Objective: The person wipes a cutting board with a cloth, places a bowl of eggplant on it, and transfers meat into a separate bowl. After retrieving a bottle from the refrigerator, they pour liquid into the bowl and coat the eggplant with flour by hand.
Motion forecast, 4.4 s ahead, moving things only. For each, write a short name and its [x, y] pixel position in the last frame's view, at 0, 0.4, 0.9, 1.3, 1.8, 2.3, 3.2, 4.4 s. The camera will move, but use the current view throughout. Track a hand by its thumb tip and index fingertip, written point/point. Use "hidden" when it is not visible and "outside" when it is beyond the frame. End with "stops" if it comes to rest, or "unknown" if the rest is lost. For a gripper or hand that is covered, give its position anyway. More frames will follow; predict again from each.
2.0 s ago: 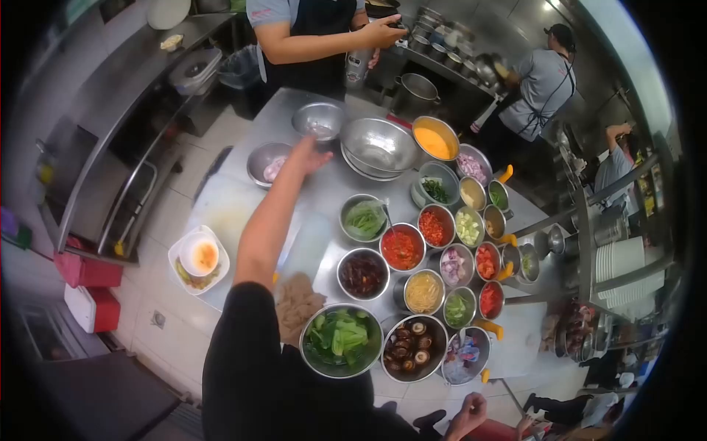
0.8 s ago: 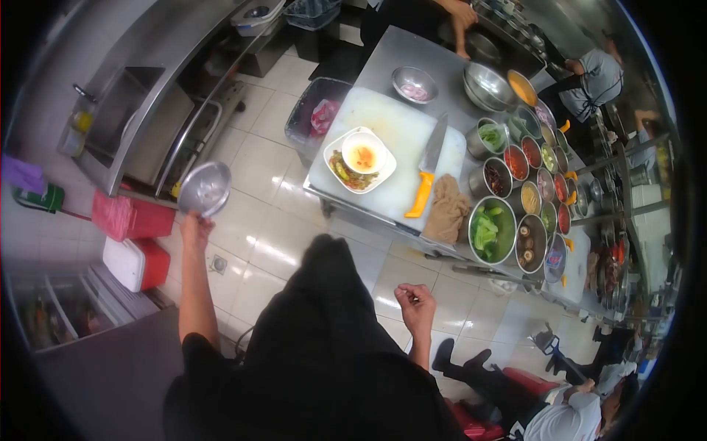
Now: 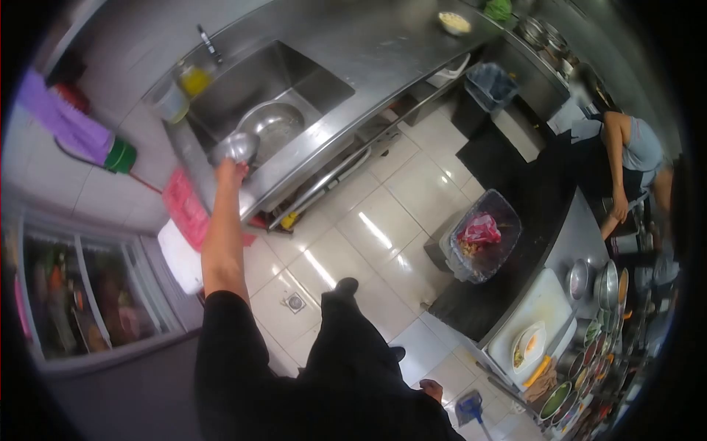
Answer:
steel bowl with food residue: [234, 151] [276, 112] hidden hidden hidden hidden hidden hidden
left hand: [232, 155]/[234, 155] [249, 131]/[249, 126] [451, 388]/[450, 380] [494, 409]/[492, 401] [544, 425]/[541, 422] [550, 433]/[548, 429] [575, 420]/[572, 418] [522, 388]/[521, 386]
right hand: [423, 381]/[423, 381] [405, 383]/[403, 386] [395, 406]/[391, 408] [456, 410]/[454, 411] [496, 427]/[494, 428] [524, 437]/[525, 440] [574, 401]/[578, 397] [581, 406]/[584, 401]

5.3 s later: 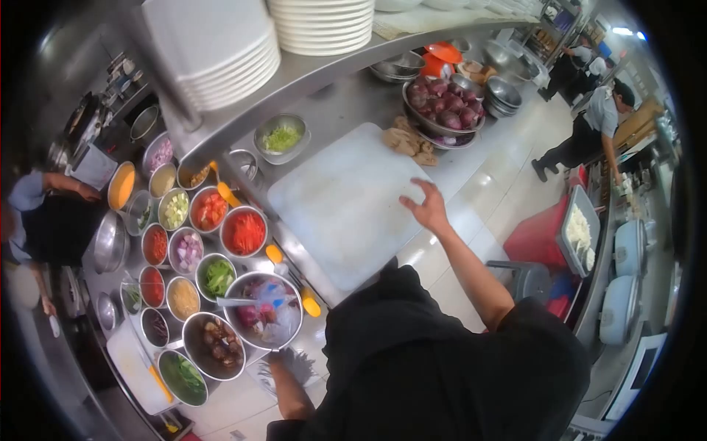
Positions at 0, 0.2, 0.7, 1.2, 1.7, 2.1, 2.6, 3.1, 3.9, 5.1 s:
brown wiping cloth: [409, 141] [403, 136] [410, 127] [366, 158] [314, 199] [339, 177] [349, 272] [396, 174] [388, 157] [415, 141]
left hand: [284, 344]/[278, 340] [313, 348]/[315, 346] [396, 319]/[396, 317] [396, 318]/[392, 319] [380, 328]/[379, 327] [325, 359]/[326, 352] [367, 284]/[386, 274] [386, 270]/[403, 267] [293, 325]/[301, 320] [326, 80]/[332, 73]
right hand: [403, 198]/[413, 182] [401, 146]/[418, 128] [420, 134]/[422, 122] [362, 174]/[367, 149] [321, 203]/[317, 194] [344, 183]/[337, 162] [359, 269]/[351, 272] [405, 182]/[395, 174] [398, 159]/[388, 146] [418, 153]/[422, 129]

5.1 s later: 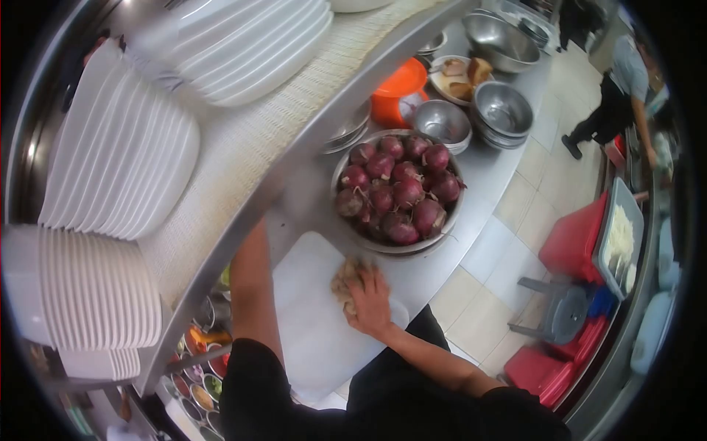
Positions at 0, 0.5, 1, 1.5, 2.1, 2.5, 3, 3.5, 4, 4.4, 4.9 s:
brown wiping cloth: [350, 286] [352, 288] [361, 307] outside [232, 436] [359, 342] [393, 306] [348, 296] [301, 337] [226, 429] [243, 427]
small steel bowl: hidden hidden [285, 274] [229, 431] outside [325, 287] [451, 135] stops
small steel bowl: hidden hidden hidden hidden hidden hidden hidden [291, 224] [266, 349] outside outside
left hand: [263, 183]/[264, 177] [250, 205]/[243, 204] [265, 308]/[266, 312] outside outside [304, 332]/[299, 322] [423, 163]/[419, 162] [276, 255]/[282, 257] [248, 357]/[247, 357] outside outside
right hand: [348, 308]/[351, 278] [351, 312]/[351, 287] [364, 310]/[360, 294] outside [232, 438]/[218, 430] [354, 330]/[356, 314] [392, 301]/[392, 282] [352, 296]/[355, 277] [304, 340]/[302, 316] [227, 424]/[208, 420] [252, 428]/[244, 427]

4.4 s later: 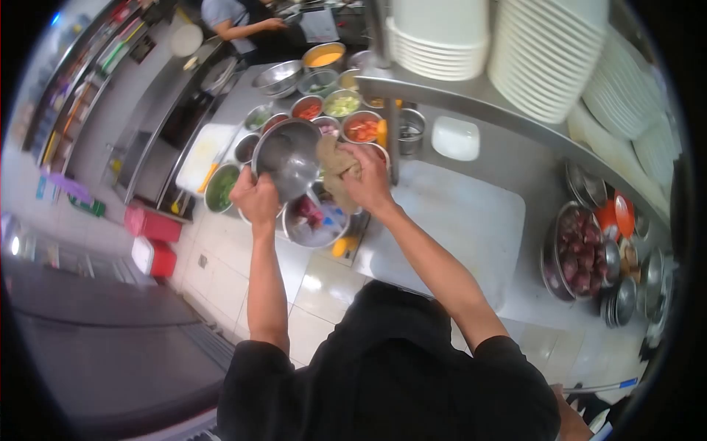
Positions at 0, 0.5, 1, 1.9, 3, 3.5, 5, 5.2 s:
brown wiping cloth: [338, 171] [333, 193] [502, 296] [520, 193] [450, 110] [525, 175] [523, 287] [523, 287]
small steel bowl: [289, 160] [280, 154] [569, 204] [608, 257] stops
white square dish: [455, 138] [455, 138] [455, 138] [448, 146] [422, 213] [445, 165] [480, 128] [480, 128]
left hand: [263, 175]/[261, 181] [246, 171]/[243, 177] [567, 204]/[566, 201] [430, 146]/[427, 151] [408, 231]/[408, 227] [428, 181]/[428, 183] [443, 342]/[435, 339] [415, 344]/[412, 342]
right hand: [348, 170]/[345, 144] [343, 203]/[335, 193] [521, 295]/[525, 289] [526, 189]/[536, 186] [442, 98]/[442, 100] [518, 169]/[519, 160] [606, 303]/[620, 292] [618, 309]/[621, 305]

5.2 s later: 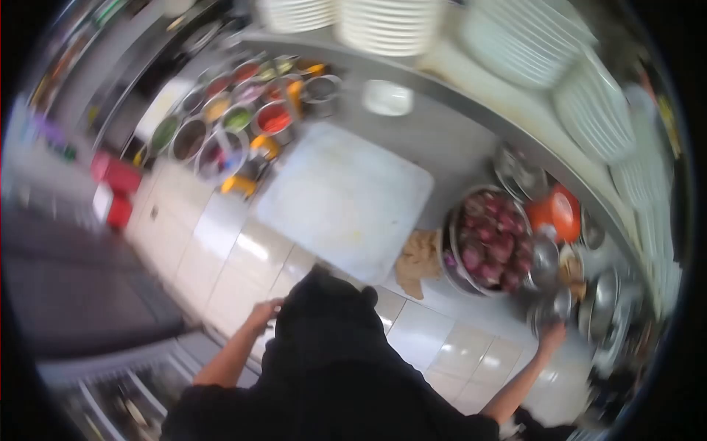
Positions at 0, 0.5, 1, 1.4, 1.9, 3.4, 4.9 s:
steel mixing bowl: [551, 311] [373, 275] [174, 282] [170, 283] [161, 275] [156, 170] [156, 167]
left hand: [281, 303]/[284, 302] [245, 296]/[256, 301] [185, 297]/[188, 293] [174, 302]/[175, 300] [152, 283]/[153, 285] [154, 180]/[151, 185] [152, 177]/[154, 175]
right hand: [550, 322]/[554, 319] [339, 307]/[350, 304] [174, 297]/[172, 287] [160, 230]/[161, 220] [169, 155]/[173, 142] [191, 141]/[193, 131] unknown

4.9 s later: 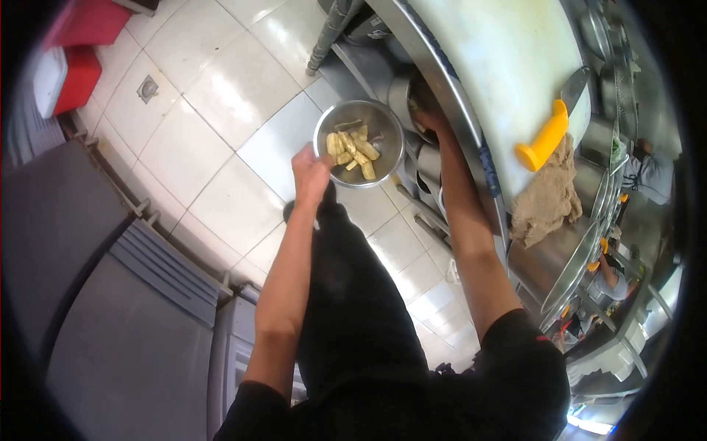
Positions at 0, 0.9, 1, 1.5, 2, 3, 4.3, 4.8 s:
steel mixing bowl: [358, 143] [365, 134] [366, 135] [364, 136] [347, 147] [364, 144] [344, 214] [318, 239]
handful of eggplant pieces: [352, 149] [360, 145] [361, 144] [360, 145] [344, 160] [362, 157] [344, 233] [315, 256]
handful of eggplant pieces: hidden [416, 120] [418, 118] [426, 120] [342, 134] [360, 131] [338, 206] [309, 231]
handful of eggplant pieces: hidden hidden hidden hidden hidden hidden [383, 208] [435, 122]
left hand: [330, 160]/[332, 153] [338, 152]/[337, 138] [340, 152]/[339, 138] [339, 155]/[339, 141] [321, 164]/[322, 146] [335, 163]/[336, 144] [316, 231]/[318, 218] [287, 257]/[288, 239]

